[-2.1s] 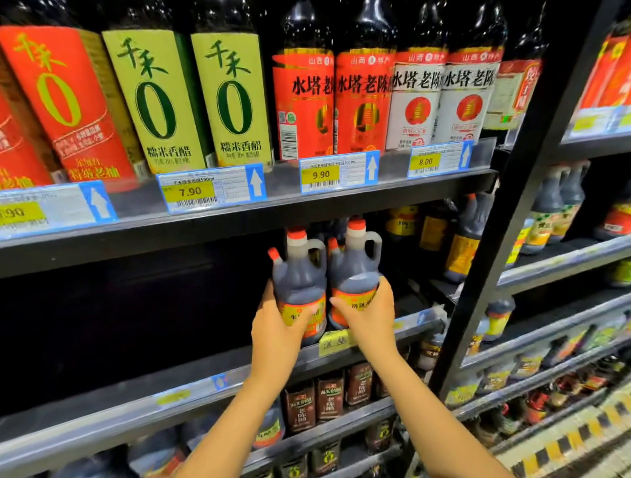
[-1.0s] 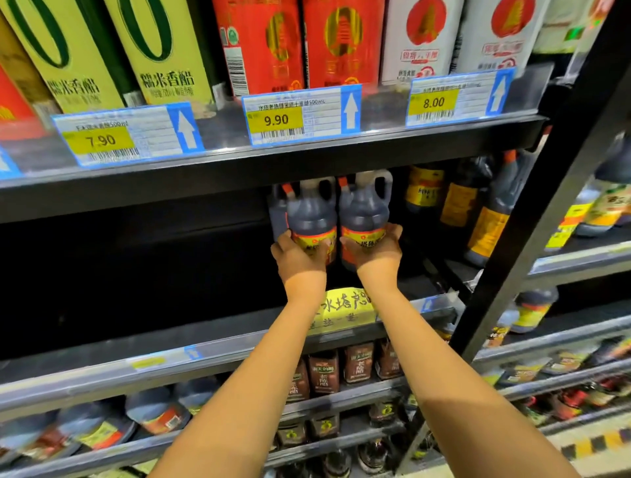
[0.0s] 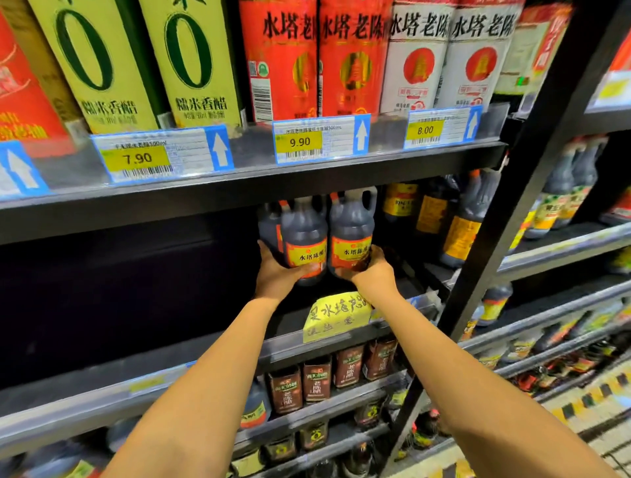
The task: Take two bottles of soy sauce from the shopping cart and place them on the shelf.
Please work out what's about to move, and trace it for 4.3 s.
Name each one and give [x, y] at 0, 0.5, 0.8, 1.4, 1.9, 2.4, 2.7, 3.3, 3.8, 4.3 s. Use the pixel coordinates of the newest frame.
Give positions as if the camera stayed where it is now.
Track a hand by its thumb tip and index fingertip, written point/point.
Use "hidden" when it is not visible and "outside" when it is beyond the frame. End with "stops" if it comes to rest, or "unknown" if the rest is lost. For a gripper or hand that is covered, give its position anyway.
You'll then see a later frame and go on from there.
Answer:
left hand: [319, 265]/[261, 239] [323, 265]/[285, 237] [323, 269]/[294, 240] [318, 268]/[289, 257] [319, 268]/[284, 255] [421, 418]/[405, 350] outside outside outside outside
right hand: [338, 270]/[360, 250] [327, 259]/[360, 237] [334, 258]/[361, 239] [341, 266]/[359, 248] [348, 272]/[368, 255] [427, 413]/[457, 402] outside outside outside outside

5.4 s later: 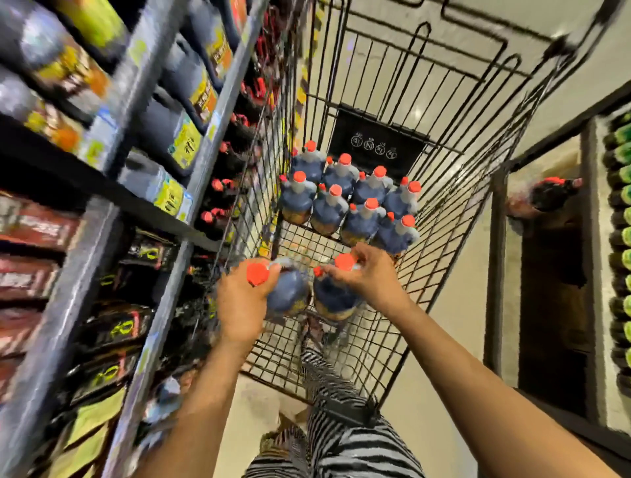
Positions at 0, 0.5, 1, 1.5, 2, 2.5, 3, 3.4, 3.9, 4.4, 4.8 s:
dark sauce jug with red cap: [337, 290] outside hidden hidden hidden hidden hidden hidden hidden hidden hidden
right hand: [324, 267]/[353, 269] outside unknown

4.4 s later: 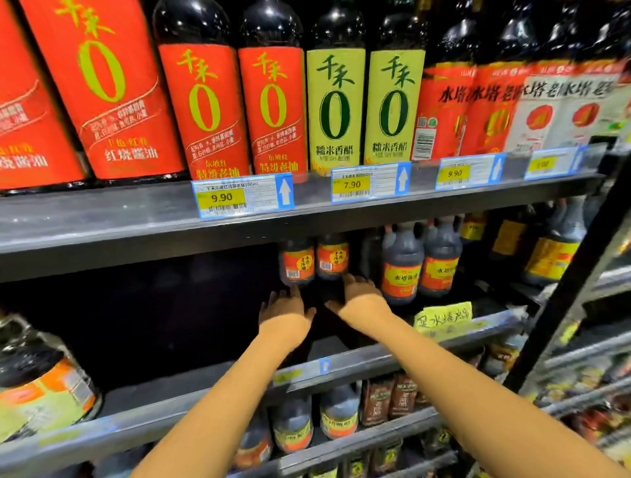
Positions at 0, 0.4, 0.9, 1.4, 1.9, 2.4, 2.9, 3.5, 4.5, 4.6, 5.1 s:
dark sauce jug with red cap: outside outside outside outside outside outside outside outside [255, 325] [261, 325] [268, 314]
dark sauce jug with red cap: outside outside outside outside outside outside outside outside [319, 311] [322, 313] [321, 305]
left hand: [312, 306]/[293, 287] [365, 392]/[347, 341] outside outside outside outside outside [358, 402]/[350, 406] [258, 272]/[248, 291] [262, 273]/[248, 302] [280, 268]/[265, 261]
right hand: [327, 302]/[344, 279] [375, 395]/[400, 351] outside outside outside outside outside [478, 440]/[489, 473] [312, 257]/[342, 285] [311, 267]/[348, 291] [318, 266]/[330, 268]

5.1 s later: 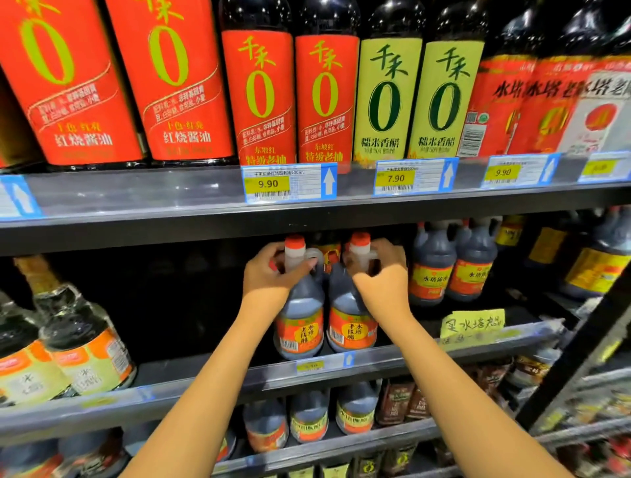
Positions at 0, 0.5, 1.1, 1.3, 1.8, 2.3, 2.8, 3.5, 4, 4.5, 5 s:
dark sauce jug with red cap: [299, 304] [306, 294] [331, 262] [332, 257] [333, 256] [340, 261] stops
dark sauce jug with red cap: [351, 299] [360, 291] [373, 260] [373, 255] stops
left hand: [312, 259]/[297, 251] [312, 323]/[287, 308] [332, 279]/[311, 272] [333, 272]/[310, 262] [346, 274]/[306, 265] [390, 333]/[370, 296] outside/[572, 460] outside outside outside outside
right hand: [350, 260]/[361, 263] [342, 319]/[371, 307] [364, 276]/[386, 273] [364, 268]/[382, 269] [362, 271]/[378, 273] [397, 337]/[418, 299] outside outside outside outside outside

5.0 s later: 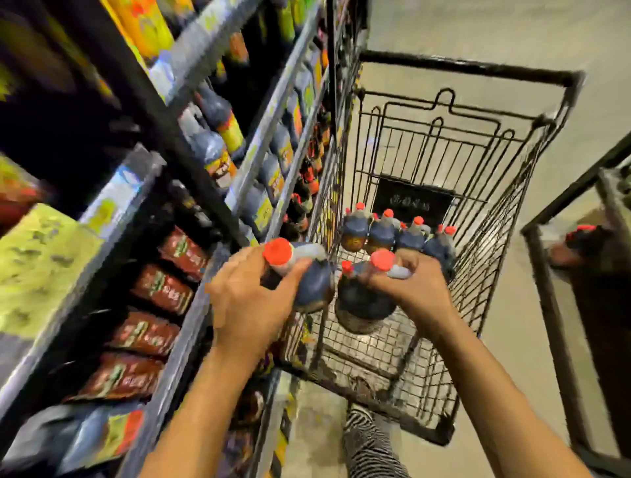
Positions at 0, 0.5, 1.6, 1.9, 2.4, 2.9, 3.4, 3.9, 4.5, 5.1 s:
dark sauce jug with red cap: [306, 279] hidden hidden outside outside outside outside outside hidden hidden
dark sauce jug with red cap: [366, 294] outside outside outside outside outside outside outside hidden hidden
right hand: [361, 278]/[379, 276] outside/[98, 369] outside outside outside outside outside outside [324, 301]/[344, 265] [426, 253]/[444, 246]

